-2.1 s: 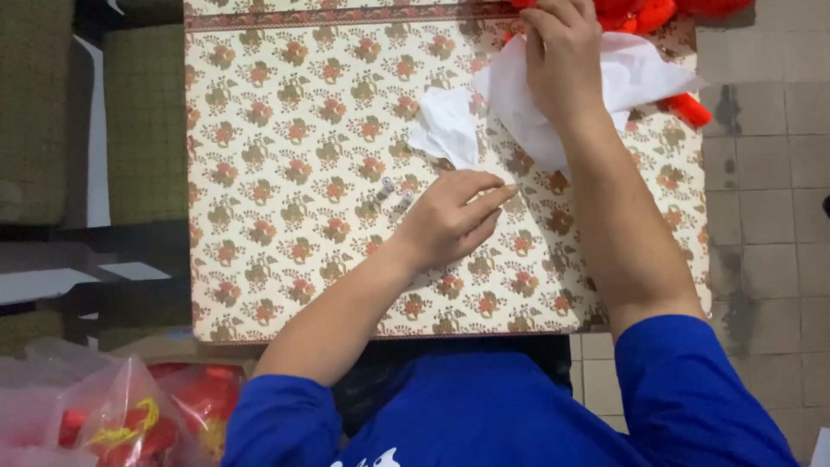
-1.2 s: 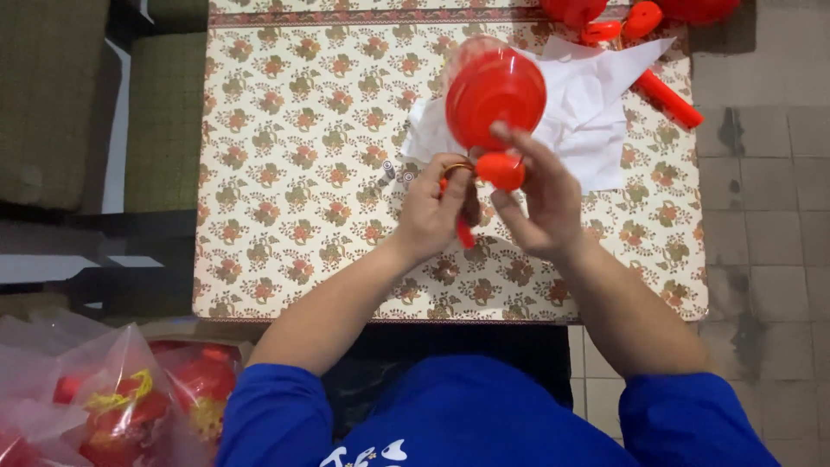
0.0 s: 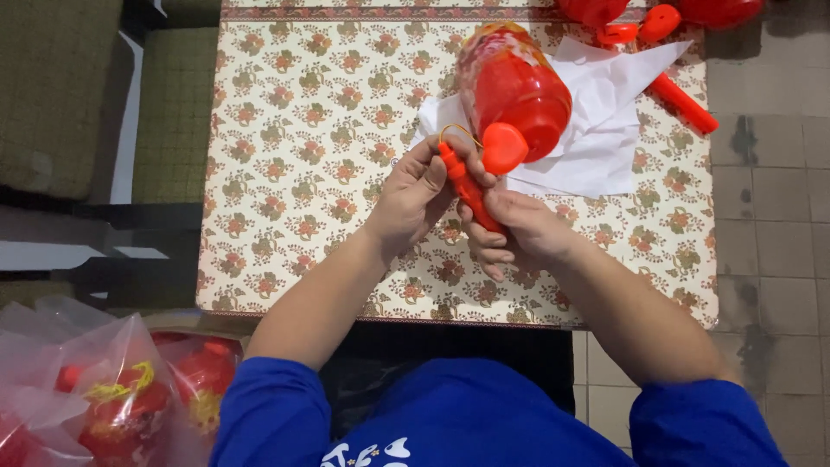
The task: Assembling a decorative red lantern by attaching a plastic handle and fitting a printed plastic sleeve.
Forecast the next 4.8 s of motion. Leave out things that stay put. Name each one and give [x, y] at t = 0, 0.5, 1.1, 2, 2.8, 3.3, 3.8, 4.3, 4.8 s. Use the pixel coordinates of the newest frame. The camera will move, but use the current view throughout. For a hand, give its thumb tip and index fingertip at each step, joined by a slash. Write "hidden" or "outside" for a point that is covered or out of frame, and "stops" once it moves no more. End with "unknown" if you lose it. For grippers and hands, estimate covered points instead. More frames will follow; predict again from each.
red printed plastic lantern: [515, 88] [515, 88] [515, 88] [515, 88] [515, 88] [510, 114] [488, 166] stops
red plastic handle tube: [476, 202] [467, 186] [488, 183] [478, 172] [483, 209] [484, 231] [481, 284] [499, 247] [463, 210]
red handle cap with wire: [450, 157] [446, 155] [445, 155] [448, 151] [466, 169] [470, 193] [465, 272] [432, 264] [394, 218]
left hand: [442, 156]/[467, 149] [445, 162]/[461, 146] [446, 162]/[451, 136] [449, 161]/[460, 139] [487, 191]/[478, 153] [478, 186]/[482, 172] [478, 270]/[471, 243] [434, 242]/[412, 256] [415, 192]/[412, 159]
right hand: [487, 187]/[469, 223] [473, 191]/[471, 220] [478, 201]/[484, 176] [489, 181]/[485, 169] [477, 200]/[469, 191] [465, 219]/[477, 203] [473, 277]/[475, 271] [476, 256]/[496, 243] [452, 218]/[449, 200]

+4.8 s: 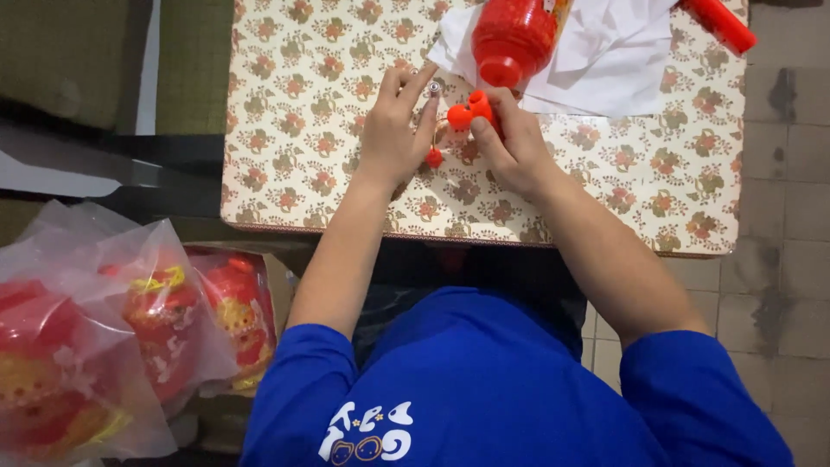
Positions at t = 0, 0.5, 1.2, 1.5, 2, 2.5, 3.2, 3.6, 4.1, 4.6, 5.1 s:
red plastic handle tube: [484, 113] [467, 119] [469, 120] [469, 115] [469, 112] [463, 121] [478, 101] [464, 112] [461, 113] [467, 116] [474, 117]
red handle cap with wire: [433, 157] [433, 157] [433, 157] [433, 157] [433, 157] [433, 157] [429, 87] [441, 83] stops
small blue and white battery: [424, 88] [432, 94] [455, 100] hidden hidden hidden hidden hidden hidden hidden hidden
small blue and white battery: [434, 91] [434, 91] [434, 91] [423, 79] [410, 65] [452, 101] [476, 86] [460, 94] hidden hidden hidden
left hand: [436, 100]/[434, 65] [434, 95]/[425, 86] [464, 102]/[452, 95] [463, 104]/[454, 61] [424, 77]/[420, 68] [465, 116]/[457, 102] [429, 84]/[445, 74] [436, 90]/[451, 79] [444, 98]/[449, 79] [444, 101]/[455, 82] [447, 102]/[456, 83]
right hand: [473, 118]/[470, 105] [465, 128]/[458, 113] [463, 131]/[454, 112] [466, 130]/[455, 112] [464, 126]/[453, 109] [458, 136]/[451, 121] [471, 114]/[457, 89] [462, 122]/[448, 111] [460, 128]/[450, 107] [464, 127]/[470, 119] [463, 123]/[469, 108]

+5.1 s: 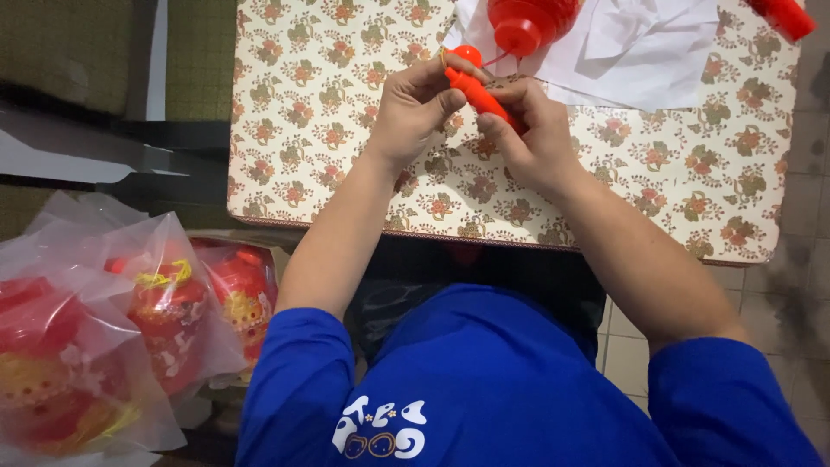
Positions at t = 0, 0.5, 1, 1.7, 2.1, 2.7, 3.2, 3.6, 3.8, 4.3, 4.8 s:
right hand: [481, 117]/[487, 100] [480, 122]/[481, 114] [476, 122]/[485, 104] [486, 114]/[477, 108] [490, 113]/[476, 126] [481, 120]/[481, 120] [486, 115]/[474, 122] [485, 116]/[476, 121] [485, 112]/[470, 121] [467, 132]/[482, 109] [482, 117]/[482, 115]

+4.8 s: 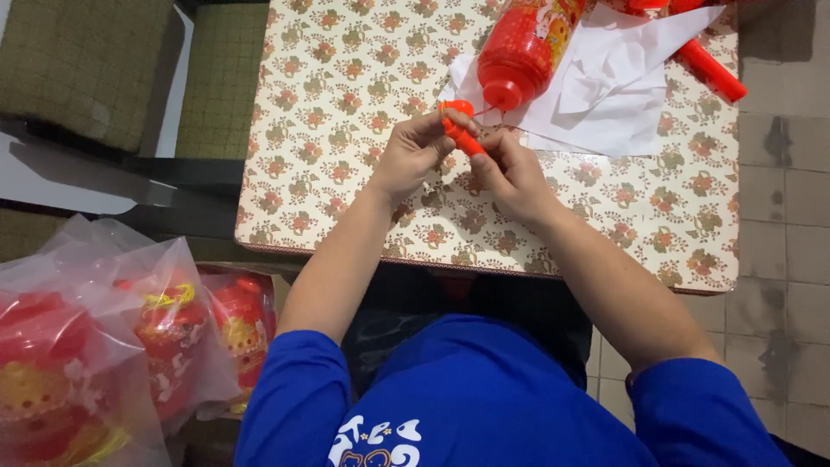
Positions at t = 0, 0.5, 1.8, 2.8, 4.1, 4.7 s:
red printed plastic lantern: [529, 48] [529, 48] [529, 48] [529, 48] [361, 51] [359, 68]
red plastic handle tube: [472, 147] [469, 148] [469, 152] [470, 165] [551, 121] [568, 115]
red handle cap with wire: [453, 128] [454, 131] [455, 132] [455, 140] [579, 74] [603, 78]
left hand: [467, 140]/[473, 115] [467, 137]/[473, 113] [466, 137]/[473, 119] [406, 91]/[424, 115] [418, 115]/[407, 44] [424, 135]/[415, 70]
right hand: [473, 156]/[474, 155] [476, 152]/[465, 161] [468, 165]/[455, 161] [472, 167]/[449, 168] [570, 109]/[538, 113] [587, 104]/[541, 109]

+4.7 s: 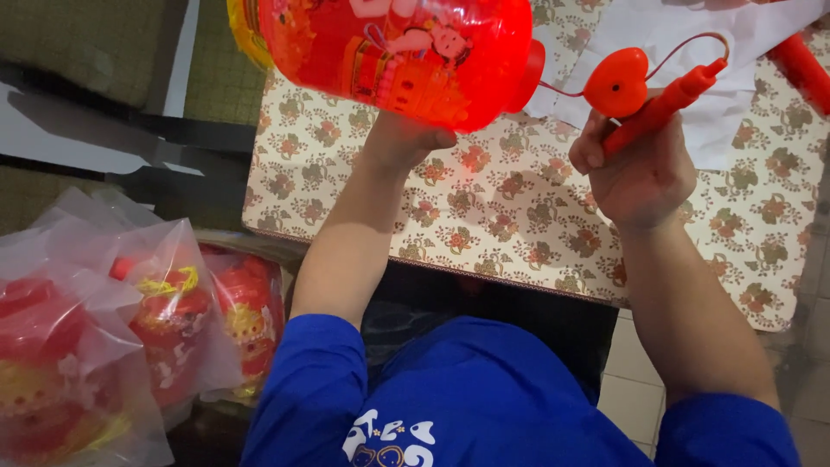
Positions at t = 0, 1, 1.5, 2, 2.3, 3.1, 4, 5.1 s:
red printed plastic lantern: [396, 54] [395, 196] [393, 372] [370, 355] [344, 396] stops
red plastic handle tube: [642, 122] [597, 204] [558, 297] [533, 319] [531, 333] [525, 327] [518, 330] [508, 326]
red handle cap with wire: [698, 80] [612, 155] [562, 254] [531, 280] [526, 293] [516, 284] [502, 292] [498, 284]
left hand: [462, 130]/[459, 48] [480, 170]/[450, 127] [431, 259]/[461, 244] [470, 272]/[495, 258] [452, 244]/[486, 221] [474, 266]/[492, 229] [455, 258]/[487, 237] [490, 286]/[504, 270]
right hand: [670, 111]/[608, 110] [621, 186]/[579, 193] [577, 285]/[544, 281] [546, 306]/[515, 302] [543, 319]/[508, 314] [536, 314]/[504, 286] [526, 319]/[497, 300] [517, 312]/[491, 288]

